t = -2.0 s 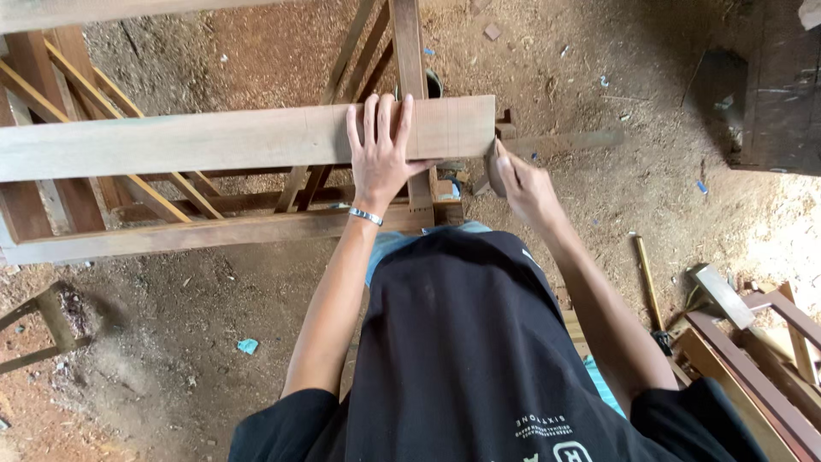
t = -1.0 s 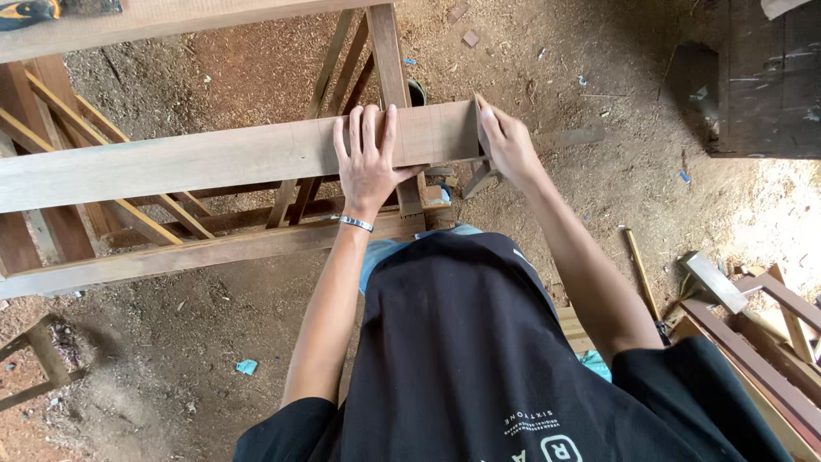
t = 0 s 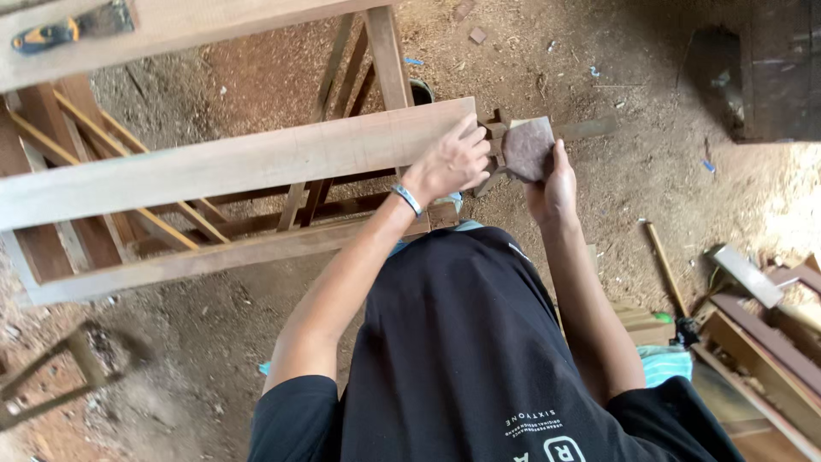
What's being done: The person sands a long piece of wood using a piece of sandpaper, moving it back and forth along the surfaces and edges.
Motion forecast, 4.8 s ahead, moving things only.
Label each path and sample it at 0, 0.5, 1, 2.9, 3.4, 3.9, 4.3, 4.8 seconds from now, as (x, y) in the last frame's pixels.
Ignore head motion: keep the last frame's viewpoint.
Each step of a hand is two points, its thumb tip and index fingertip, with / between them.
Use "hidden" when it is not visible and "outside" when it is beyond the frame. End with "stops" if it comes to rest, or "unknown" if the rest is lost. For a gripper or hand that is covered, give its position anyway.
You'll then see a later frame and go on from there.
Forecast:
long pale wooden plank: (216, 168) (216, 169) (202, 177) (96, 176) (127, 176) (132, 174) (143, 201) (162, 196)
brown piece of sandpaper: (527, 149) (528, 149) (504, 125) hidden hidden (281, 118) (286, 130) (296, 118)
left hand: (487, 177)/(475, 160) (497, 145)/(457, 129) (442, 179)/(446, 149) (112, 185)/(71, 142) (136, 188)/(79, 140) (142, 187)/(86, 146) (132, 197)/(102, 190) (160, 217)/(128, 174)
right hand: (560, 140)/(536, 129) (559, 144)/(534, 135) (514, 132)/(515, 106) unknown

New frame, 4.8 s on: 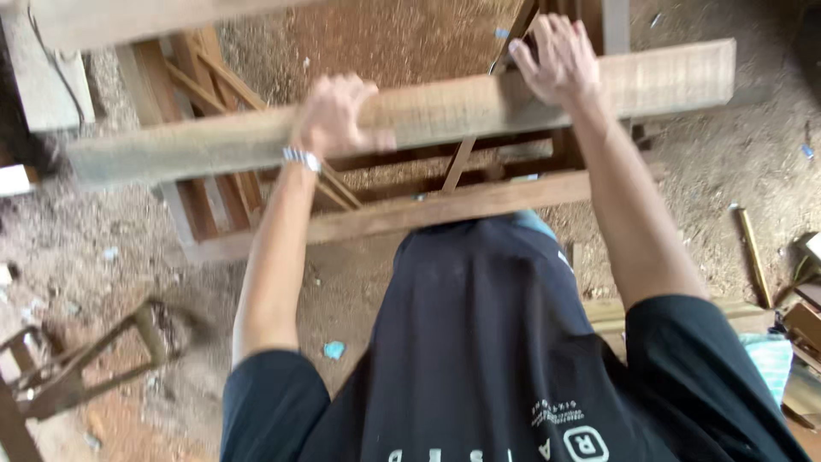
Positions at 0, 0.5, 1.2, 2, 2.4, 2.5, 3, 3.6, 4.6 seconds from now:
long pale wooden plank: (404, 115) (398, 113) (397, 122) (382, 86) (380, 110) (373, 120) (384, 107) (409, 99) (510, 82)
brown piece of sandpaper: (523, 54) (520, 52) (553, 24) (518, 23) (517, 42) (516, 56) (535, 119) (558, 78) (623, 72)
left hand: (394, 138)/(362, 95) (397, 153)/(372, 80) (399, 163)/(377, 90) (373, 111)/(337, 64) (374, 132)/(343, 95) (377, 141)/(344, 101) (389, 137)/(353, 101) (441, 131)/(440, 85) (547, 107)/(524, 66)
right hand: (519, 41)/(540, 30) (522, 38)/(541, 36) (564, 30)/(561, 15) (539, 9)/(544, 13) (537, 34)/(541, 28) (538, 45)/(540, 39) (574, 137)/(543, 107) (568, 114)/(577, 81) (623, 105)/(630, 76)

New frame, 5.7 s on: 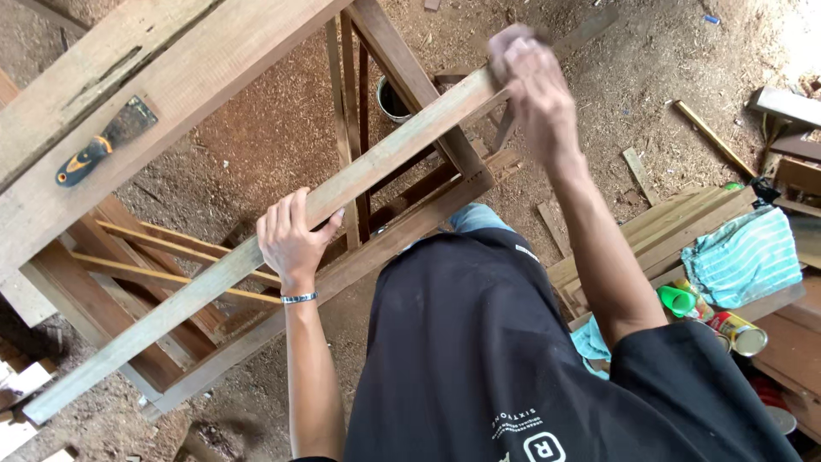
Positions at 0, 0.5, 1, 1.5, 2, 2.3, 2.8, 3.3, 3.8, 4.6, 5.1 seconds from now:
long pale wooden plank: (308, 209) (293, 225) (284, 235) (263, 250) (239, 253) (245, 255) (268, 239) (268, 230) (266, 232) (293, 199) (287, 215)
brown piece of sandpaper: (513, 51) (409, 122) (408, 155) (383, 164) (259, 252) (361, 178) (342, 195) (258, 229) (184, 294) (219, 273) (227, 267)
left hand: (344, 209)/(304, 193) (343, 210)/(305, 192) (404, 172)/(407, 141) (397, 187)/(398, 175) (291, 241)/(254, 235) (392, 197)/(362, 172) (361, 192)/(333, 181) (271, 218)/(264, 211) (187, 274)/(177, 267) (229, 275)/(219, 263) (250, 265)/(228, 249)
right hand: (516, 87)/(498, 67) (438, 119)/(415, 125) (429, 140)/(410, 140) (416, 81)/(410, 77) (376, 110)/(378, 107) (371, 111)/(375, 109) (378, 105)/(399, 110) (378, 103)/(399, 107) (375, 98)/(395, 107) (414, 64)/(428, 74) (411, 75)/(427, 82)

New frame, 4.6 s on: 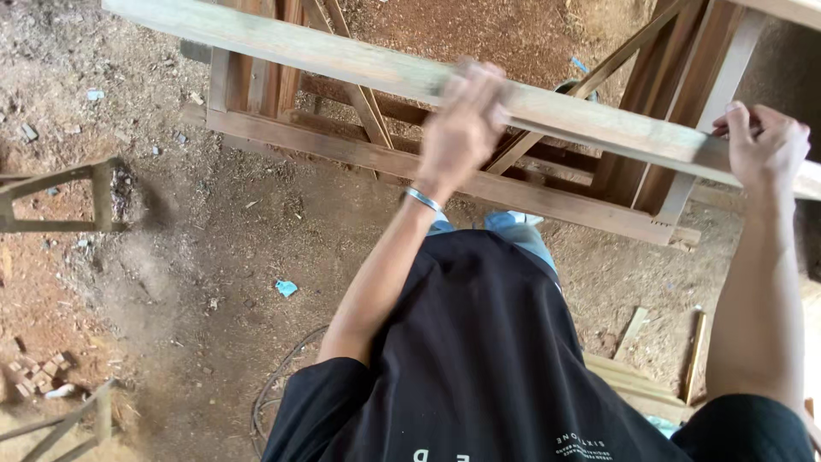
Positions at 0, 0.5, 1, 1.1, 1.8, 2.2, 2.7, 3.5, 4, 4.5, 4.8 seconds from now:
long pale wooden plank: (481, 95) (467, 102) (467, 94) (473, 97) (543, 95) (573, 96) (557, 97) (525, 96) (511, 96) (513, 92) (516, 92)
brown piece of sandpaper: (475, 90) (479, 92) (422, 68) (468, 79) (565, 95) (500, 70) (463, 63) (487, 80) (429, 70) (416, 67) (368, 66)
left hand: (481, 101)/(488, 82) (504, 113)/(501, 81) (464, 81)/(453, 57) (501, 95)/(493, 69) (580, 112)/(574, 77) (535, 80)/(521, 53) (492, 75)/(491, 45) (506, 103)/(500, 69) (460, 88)/(454, 59) (446, 81)/(436, 57) (400, 77)/(397, 56)
right hand: (738, 113)/(724, 130) (728, 118)/(722, 134) (730, 99)/(723, 116) (717, 86)/(709, 99) (617, 77)/(619, 112) (625, 76)/(628, 111) (623, 73)/(633, 110) (638, 83)/(639, 93) (635, 90)/(640, 100) (634, 84)/(641, 103) (635, 81)/(644, 105)

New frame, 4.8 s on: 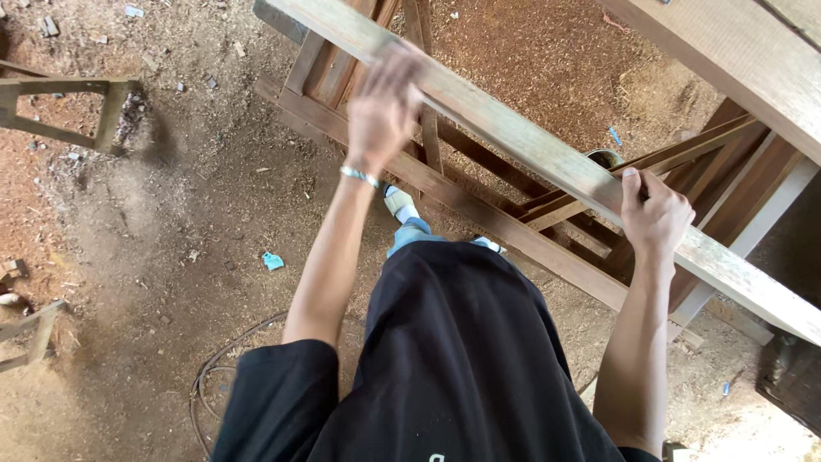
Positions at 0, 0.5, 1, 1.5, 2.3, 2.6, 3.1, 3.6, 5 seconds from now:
long pale wooden plank: (526, 141) (527, 141) (528, 127) (531, 141) (529, 135) (528, 137) (529, 128) (516, 124) (523, 138)
brown piece of sandpaper: (399, 67) (448, 103) (454, 78) (438, 65) (398, 57) (413, 53) (373, 14) outside (390, 27)
left hand: (425, 88)/(428, 67) (453, 124)/(465, 104) (472, 98)/(469, 62) (458, 87)/(453, 52) (418, 78)/(416, 45) (434, 76)/(424, 39) (405, 42)/(396, 5) (329, 12)/outside (415, 51)/(409, 18)
right hand: (632, 169)/(633, 194) (634, 168)/(632, 186) (638, 163)/(635, 177) (634, 167)/(636, 180) (643, 168)/(641, 183) (643, 170)/(642, 181) (654, 171)/(660, 179) (661, 178)/(660, 184) (654, 172)/(649, 180)

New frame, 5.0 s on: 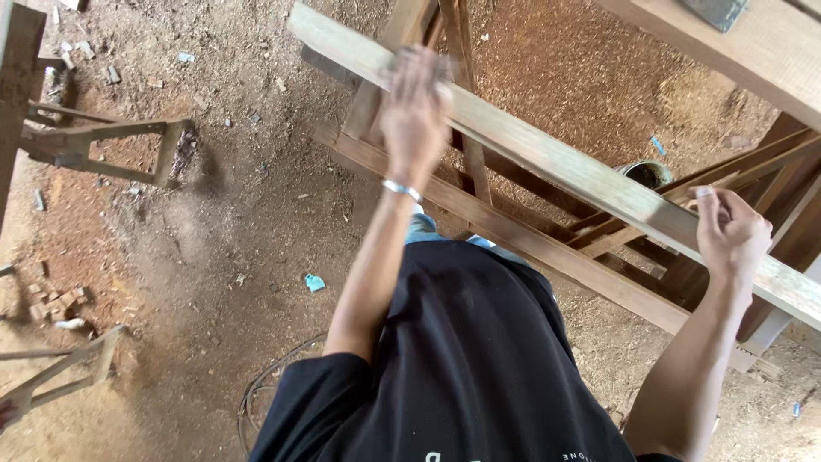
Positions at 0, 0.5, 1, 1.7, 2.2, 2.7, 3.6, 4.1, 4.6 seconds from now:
long pale wooden plank: (558, 160) (551, 157) (530, 149) (547, 151) (517, 146) (522, 152) (516, 150) (525, 151) (529, 154)
brown piece of sandpaper: (421, 69) (321, 32) (356, 55) (353, 39) (400, 78) (365, 58) (282, 24) (332, 55) (368, 67)
left hand: (446, 90)/(439, 59) (354, 51)/(344, 21) (369, 77)/(376, 57) (364, 61)/(369, 34) (407, 104)/(412, 72) (381, 82)/(374, 48) (315, 42)/(304, 12) (352, 77)/(348, 45) (380, 87)/(381, 55)
right hand: (705, 191)/(699, 199) (508, 106)/(510, 107) (458, 118)/(492, 103) (441, 118)/(485, 90) (443, 131)/(487, 110) stops

